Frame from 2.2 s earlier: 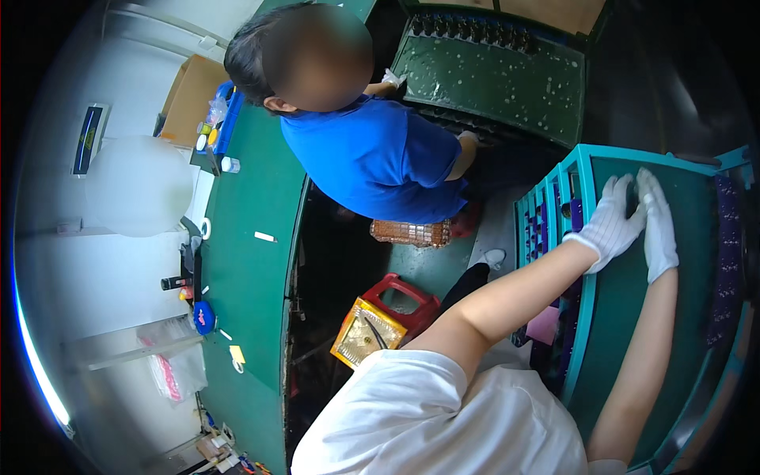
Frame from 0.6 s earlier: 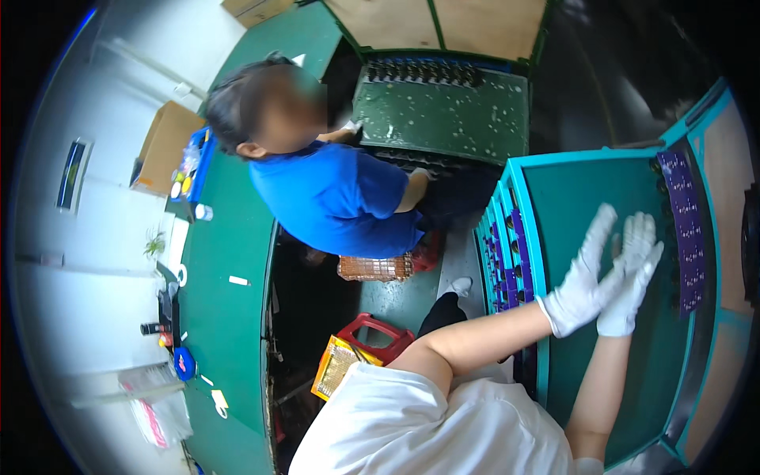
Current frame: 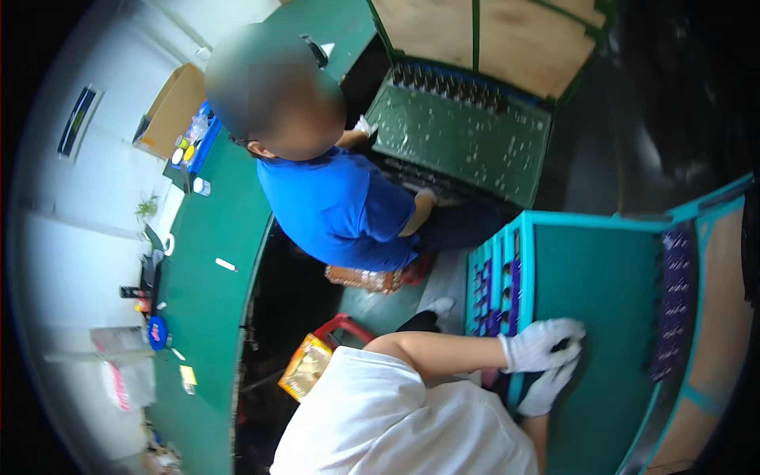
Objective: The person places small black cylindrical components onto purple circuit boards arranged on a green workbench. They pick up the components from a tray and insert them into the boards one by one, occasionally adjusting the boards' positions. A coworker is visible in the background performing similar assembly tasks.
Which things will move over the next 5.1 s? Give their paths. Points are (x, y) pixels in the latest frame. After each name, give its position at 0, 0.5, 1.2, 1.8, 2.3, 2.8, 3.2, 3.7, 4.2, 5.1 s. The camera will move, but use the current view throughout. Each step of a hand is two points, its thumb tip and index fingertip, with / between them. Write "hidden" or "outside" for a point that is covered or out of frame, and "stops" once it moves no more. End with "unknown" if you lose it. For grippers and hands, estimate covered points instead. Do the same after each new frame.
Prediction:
left hand: (572, 349)/(577, 336) (568, 349)/(576, 335) (559, 295)/(563, 278) (548, 350)/(549, 340) (544, 356)/(548, 346) (548, 352)/(550, 346) (560, 226)/(553, 196) (539, 199)/(553, 191) (586, 273)/(590, 260) (590, 300)/(592, 295)
right hand: (560, 357)/(574, 339) (556, 355)/(572, 341) (584, 273)/(591, 252) (583, 254)/(571, 241) (644, 278)/(607, 222) (603, 270)/(585, 253) (617, 216)/(583, 193) (639, 273)/(614, 243) (628, 446)/(625, 431) (598, 409)/(612, 417)

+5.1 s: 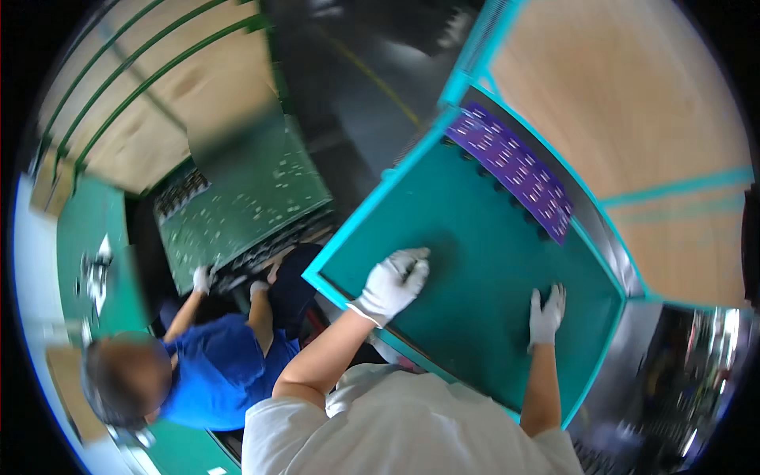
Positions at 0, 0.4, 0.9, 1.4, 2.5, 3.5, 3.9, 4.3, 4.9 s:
set of three purple circuit boards: (545, 203) (545, 203) (547, 211) (539, 259) (526, 310) (522, 343) (476, 337) (446, 337) (439, 345)
purple circuit board: (484, 138) (484, 138) (484, 140) (481, 177) (457, 228) stops
pair of purple circuit boards: (511, 163) (511, 163) (513, 169) (514, 211) (517, 294) stops
left hand: (423, 265)/(424, 256) (458, 277)/(462, 263) (507, 200)/(493, 178) (497, 236)/(489, 217) (491, 315)/(499, 313) (478, 329)/(496, 304) (404, 324)/(438, 308) (380, 333)/(401, 308) (363, 326)/(393, 304)
right hand: (537, 294)/(556, 284) (531, 258)/(562, 250) (530, 232)/(559, 225) (512, 281)/(544, 269) (511, 323)/(540, 305) (489, 356)/(513, 339) (494, 356)/(490, 319) (506, 325)/(470, 311) (493, 353)/(464, 323)

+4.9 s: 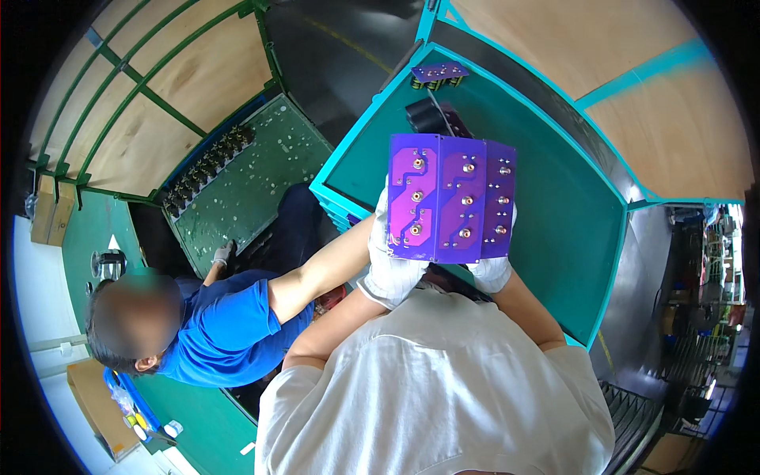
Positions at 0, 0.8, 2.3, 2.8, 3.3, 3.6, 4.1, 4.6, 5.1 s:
set of three purple circuit boards: (451, 199) (528, 246) (477, 212) (442, 194) (443, 186) (443, 182) (428, 166) (393, 151) (358, 164)
left hand: (376, 208)/(401, 182) (485, 267)/(472, 241) (421, 228)/(421, 205) unknown
right hand: (508, 212)/(471, 188) (546, 252)/(523, 224) (514, 210)/(470, 198) (477, 176)/(443, 175) (471, 181)/(439, 179) (479, 190)/(447, 184) (454, 203)/(442, 167) (388, 186)/(413, 128) (351, 184)/(365, 153)

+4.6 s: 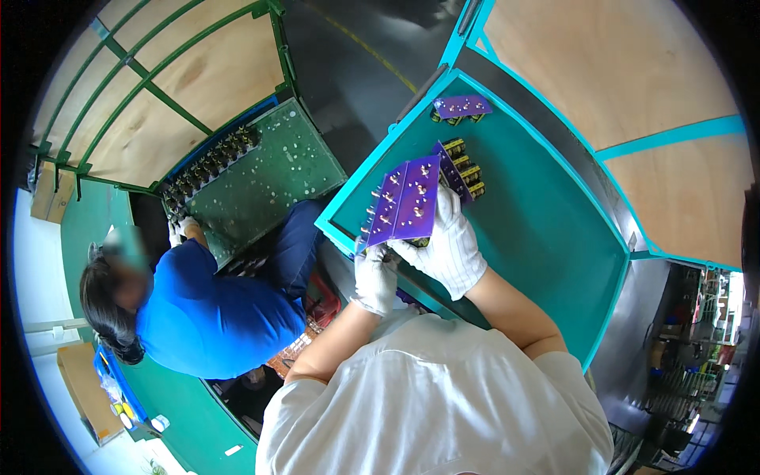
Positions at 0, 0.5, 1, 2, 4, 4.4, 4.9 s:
set of three purple circuit boards: (403, 204) (365, 211) (381, 208) (381, 208) hidden hidden hidden
purple circuit board: (462, 107) (462, 107) (462, 107) (498, 144) (499, 256) (479, 252) (479, 266)
purple circuit board: (458, 171) (458, 171) (458, 171) (547, 257) (548, 273) (534, 270) (532, 287)
left hand: (378, 238)/(380, 224) (380, 246)/(414, 235) (406, 266)/(430, 263) (494, 170)/(472, 161) (456, 315)/(487, 241) (477, 320)/(473, 266) (454, 273)/(480, 256)
right hand: (394, 239)/(426, 182) (356, 226)/(373, 193) (385, 171)/(396, 145) (552, 261)/(540, 246) (570, 260)/(532, 238) (557, 257)/(522, 240) (548, 275)/(515, 255)

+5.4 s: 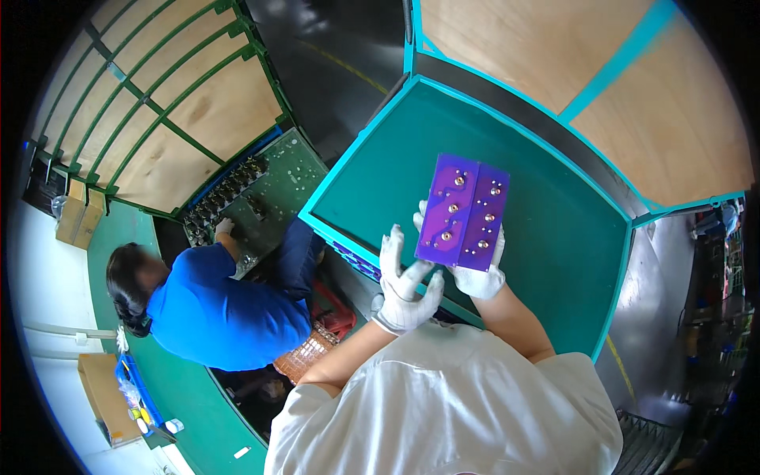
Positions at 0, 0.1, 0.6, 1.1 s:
purple circuit board: (449, 209) (442, 207) (414, 218) (394, 189)
purple circuit board: (486, 218) (479, 217) (456, 233) (435, 214)
left hand: (434, 271)/(427, 246) (437, 271)/(440, 249) (440, 255)/(433, 226) (407, 228)/(398, 197)
right hand: (497, 211)/(447, 192) (488, 212)/(450, 196) (467, 234)/(438, 220) (446, 229)/(421, 215)

